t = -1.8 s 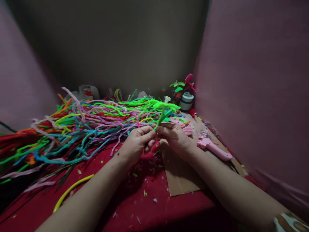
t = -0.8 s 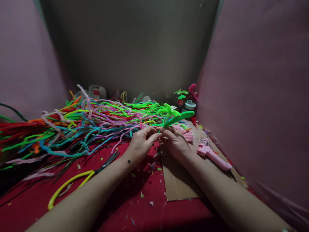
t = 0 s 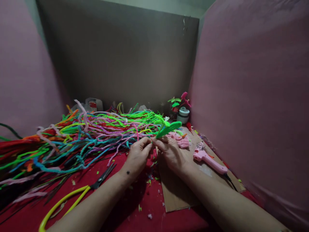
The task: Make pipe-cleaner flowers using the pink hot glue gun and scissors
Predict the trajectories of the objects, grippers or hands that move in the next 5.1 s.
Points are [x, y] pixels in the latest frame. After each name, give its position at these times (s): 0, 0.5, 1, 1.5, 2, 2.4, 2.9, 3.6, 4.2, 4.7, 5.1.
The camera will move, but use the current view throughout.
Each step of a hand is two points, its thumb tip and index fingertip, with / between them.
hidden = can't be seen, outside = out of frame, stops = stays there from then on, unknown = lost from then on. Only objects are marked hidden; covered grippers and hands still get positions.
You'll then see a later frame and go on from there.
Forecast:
green pipe-cleaner flower with leaves: [165, 130] [163, 126] [158, 128] [151, 133] [152, 134] [151, 134] [151, 133] [159, 129] [161, 129] [162, 127] [162, 127]
left hand: [155, 144]/[155, 148] [157, 141]/[156, 143] [155, 139]/[152, 132] [151, 137]/[149, 137] [151, 139]/[149, 138] [156, 144]/[152, 141] [153, 142]/[152, 142] [154, 138]/[154, 139] [155, 142]/[158, 143] [158, 141]/[158, 148] [158, 143]/[157, 150]
right hand: [153, 139]/[153, 146] [154, 140]/[153, 142] [151, 143]/[150, 145] [149, 149]/[148, 150] [148, 147]/[144, 148] [148, 150]/[144, 148] [149, 150]/[146, 146] [156, 138]/[157, 142] [155, 140]/[154, 147] [156, 137]/[158, 146] [157, 139]/[160, 147]

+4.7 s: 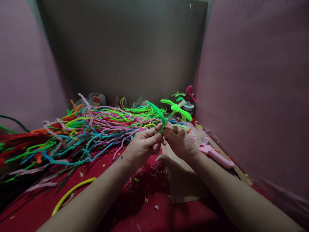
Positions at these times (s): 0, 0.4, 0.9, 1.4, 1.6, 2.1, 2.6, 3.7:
left hand: [164, 134]/[164, 141] [164, 136]/[162, 144] [162, 134]/[162, 141] [159, 135]/[159, 140] [141, 117]/[143, 127] [125, 115]/[124, 122] [121, 115]/[122, 120] [160, 142]/[162, 141]
right hand: [162, 130]/[163, 139] [163, 133]/[166, 140] [161, 132]/[161, 132] [162, 131]/[161, 132] [166, 127]/[165, 127] [162, 131]/[163, 131] [162, 133]/[161, 131] [161, 131]/[159, 135]

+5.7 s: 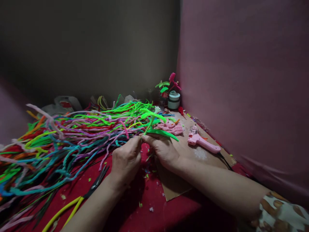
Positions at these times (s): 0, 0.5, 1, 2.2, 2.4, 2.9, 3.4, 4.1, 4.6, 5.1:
left hand: [139, 144]/[143, 146] [145, 137]/[143, 144] [146, 140]/[144, 147] [147, 138]/[144, 146] [145, 138]/[144, 145] [145, 140]/[145, 143] [144, 142]/[145, 143] [143, 139]/[143, 147] [144, 139]/[143, 146] [146, 139]/[149, 137]
right hand: [144, 136]/[140, 139] [143, 136]/[144, 141] [143, 135]/[139, 139] [143, 136]/[146, 144] [144, 135]/[146, 146] [143, 139]/[140, 138] [144, 136]/[139, 138] [143, 137]/[136, 132] [142, 138]/[136, 134] [143, 134]/[137, 137]

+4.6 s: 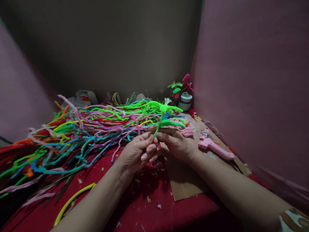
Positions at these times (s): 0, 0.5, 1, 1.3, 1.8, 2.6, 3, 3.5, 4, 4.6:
left hand: [158, 136]/[157, 142] [159, 136]/[161, 134] [157, 139]/[158, 136] [155, 138]/[157, 139] [157, 135]/[155, 142] [158, 139]/[160, 137] [156, 137]/[157, 142] [158, 137]/[157, 142] [159, 137]/[161, 138] [157, 136]/[159, 141]
right hand: [156, 135]/[150, 130] [158, 131]/[151, 133] [158, 132]/[154, 135] [157, 132]/[152, 134] [156, 134]/[154, 140] [157, 132]/[155, 132] [156, 133]/[154, 135] [157, 136]/[158, 139] [157, 134]/[159, 137] [155, 135]/[155, 135]

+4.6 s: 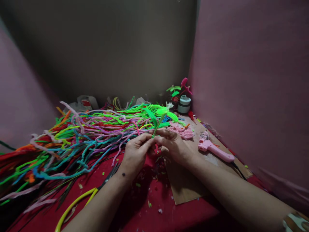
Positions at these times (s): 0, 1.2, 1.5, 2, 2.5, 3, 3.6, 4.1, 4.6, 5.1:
left hand: [157, 139]/[158, 144] [159, 141]/[159, 144] [156, 138]/[156, 146] [157, 137]/[157, 142] [158, 139]/[158, 145] [155, 143]/[157, 144] [157, 140]/[156, 149] [160, 141]/[157, 148] [159, 141]/[158, 151] [156, 142]/[157, 141]

